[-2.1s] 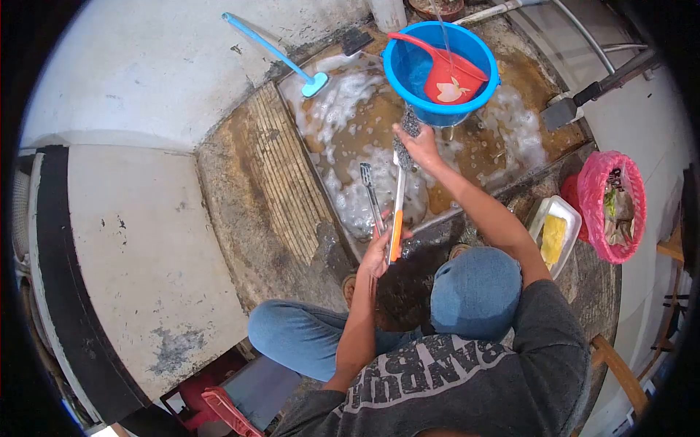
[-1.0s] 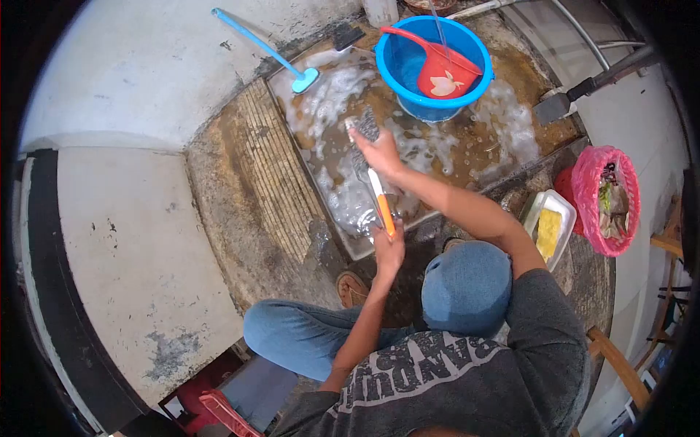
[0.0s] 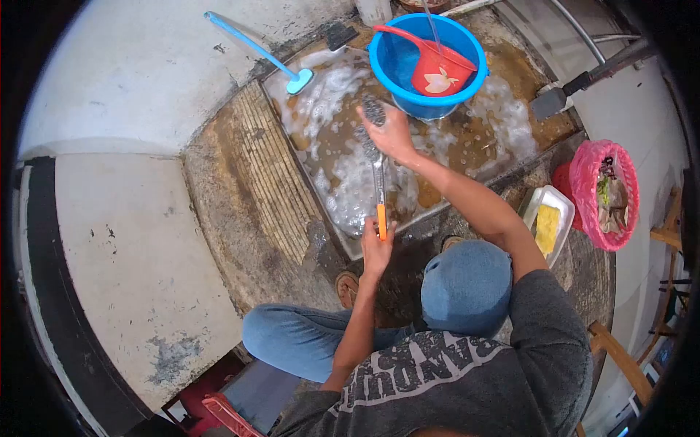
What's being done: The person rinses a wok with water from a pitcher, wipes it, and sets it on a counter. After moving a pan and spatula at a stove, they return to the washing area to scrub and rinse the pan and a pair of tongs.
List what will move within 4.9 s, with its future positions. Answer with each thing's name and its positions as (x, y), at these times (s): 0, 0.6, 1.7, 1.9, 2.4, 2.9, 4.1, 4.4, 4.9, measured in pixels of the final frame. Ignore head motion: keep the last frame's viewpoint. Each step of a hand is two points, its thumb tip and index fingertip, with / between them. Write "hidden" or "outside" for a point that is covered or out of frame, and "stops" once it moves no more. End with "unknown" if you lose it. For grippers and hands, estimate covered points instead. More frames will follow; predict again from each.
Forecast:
metal tongs with orange handle: (378, 190) (338, 184) (341, 181) (342, 185) (351, 167) (335, 142) (365, 185) (362, 178) (356, 193)
steel wool scourer: (372, 123) (569, 211) (559, 224) stops
yellow sponge: (547, 228) (547, 228) (547, 228) (546, 216) (541, 197) (356, 151) (346, 124) (375, 108) (379, 154)
left hand: (392, 224)/(382, 223) (370, 216)/(360, 195) (375, 213)/(370, 195) (374, 211)/(371, 198) (358, 178)/(382, 194) (355, 158)/(385, 150) (370, 199)/(383, 220) (373, 209)/(377, 223) (377, 220)/(371, 208)
right hand: (358, 115)/(367, 114) (553, 210)/(575, 197) (530, 249)/(535, 241) (527, 248)/(533, 238) (539, 202)/(537, 183) (349, 159)/(368, 132) (344, 129)/(350, 114) (368, 101)/(362, 105) (377, 163)/(385, 148)

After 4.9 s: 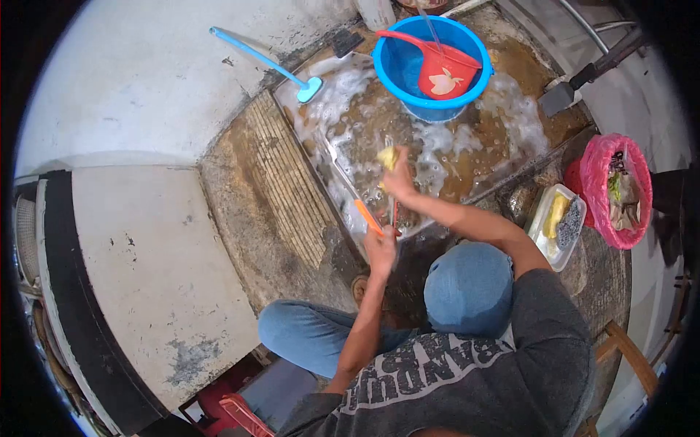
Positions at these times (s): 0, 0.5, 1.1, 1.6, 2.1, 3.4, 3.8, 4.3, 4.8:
metal tongs with orange handle: (366, 199) (372, 189) (377, 195) (361, 211) (371, 199) (369, 203) (387, 205) (396, 210) (393, 201)
yellow sponge: (387, 161) (395, 142) (379, 134) (404, 119) (365, 163) (353, 130) (368, 140) (380, 145) (396, 135)
left hand: (388, 225)/(382, 213) (392, 228)/(384, 216) (392, 230)/(386, 217) (362, 234)/(363, 226) (367, 216)/(375, 207) (391, 218)/(368, 218) (397, 214)/(391, 216) (403, 224)/(399, 228) (405, 217)/(401, 226)
right hand: (387, 168)/(395, 153) (387, 152)/(399, 128) (389, 146)/(385, 130) (394, 119)/(395, 118) (365, 180)/(359, 162) (349, 140)/(358, 113) (367, 147)/(371, 130) (377, 163)/(375, 151) (388, 136)/(391, 139)

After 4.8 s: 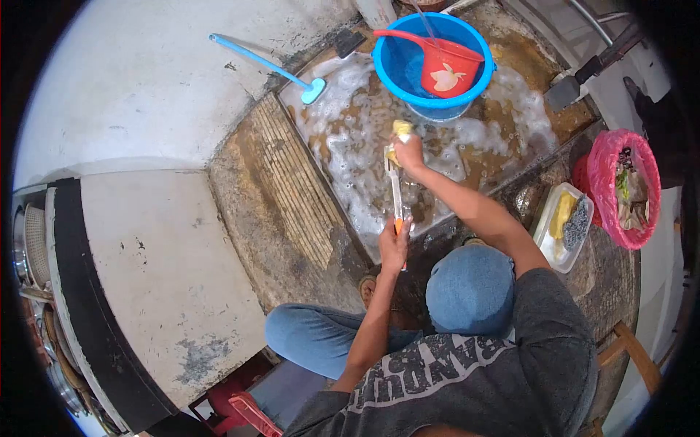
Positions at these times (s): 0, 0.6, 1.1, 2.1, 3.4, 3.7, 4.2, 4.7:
metal tongs with orange handle: (397, 202) (375, 197) (351, 198) (351, 184) (368, 169) (380, 146) (342, 131) (346, 129)
yellow sponge: (399, 135) (378, 195) (382, 215) (561, 208) stops
red plastic water dipper: (447, 67) (447, 67) (447, 67) (447, 67) (410, 50) (366, 40) (311, 51) (315, 62)
left hand: (408, 219)/(405, 227) (367, 211)/(390, 209) (317, 184)/(344, 185) (342, 160)/(342, 165) (376, 141)/(363, 143) (390, 120)/(380, 123) (349, 116)/(344, 117) (348, 106)/(343, 105)
right hand: (391, 137)/(395, 139) (370, 195)/(375, 200) (384, 223)/(372, 197) (448, 60)/(437, 69) (423, 72)/(434, 83) (378, 84)/(381, 80) (323, 93)/(329, 84) (331, 103)/(336, 92)

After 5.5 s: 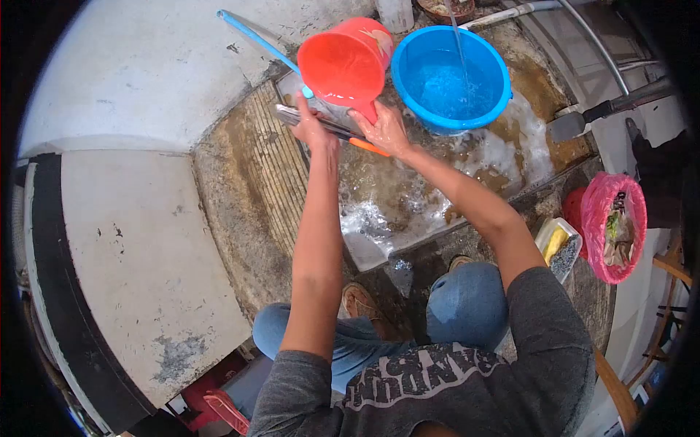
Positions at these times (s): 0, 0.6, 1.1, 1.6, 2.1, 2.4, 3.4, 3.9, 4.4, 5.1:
metal tongs with orange handle: (332, 129) (317, 137) (379, 174) (368, 160) (354, 145) (342, 128) (355, 137) (315, 153) (296, 214) (287, 197)
red plastic water dipper: (345, 66) (371, 71) (360, 68) (362, 49) (351, 73) (369, 76) (350, 71) (437, 46) (413, 56) (413, 56)
left hand: (300, 97)/(305, 106) (275, 130)/(296, 126) (369, 123)/(386, 134) (380, 133)/(382, 138) (345, 108)/(353, 115) (321, 105)/(335, 108) (344, 102)/(354, 105) (321, 130)/(325, 138) (303, 194)/(300, 196) (291, 177)/(289, 178)
right hand: (353, 115)/(359, 101) (372, 122)/(378, 111) (366, 119)/(371, 107) (364, 104)/(371, 90) (357, 125)/(365, 109) (366, 130)/(375, 111) (364, 125)/(372, 107) (455, 68)/(459, 76) (445, 50)/(445, 56) unknown

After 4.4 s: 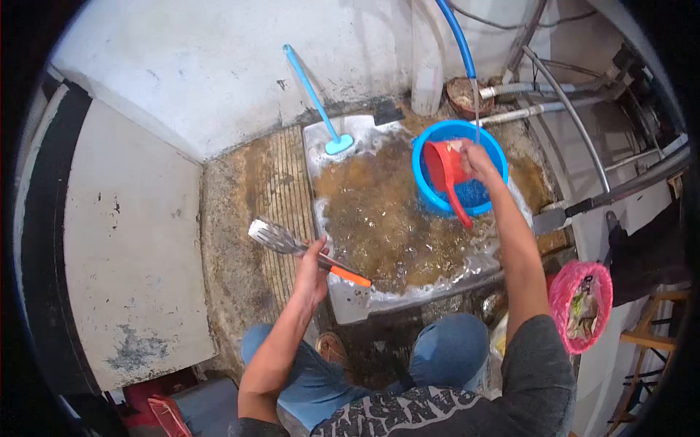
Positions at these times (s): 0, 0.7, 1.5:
metal tongs with orange handle: (311, 255) (305, 238) (268, 255)
left hand: (323, 239)/(315, 240) (316, 222)/(309, 222) (279, 244)/(272, 242)
right hand: (462, 145)/(461, 150) outside (316, 79)/(306, 71)

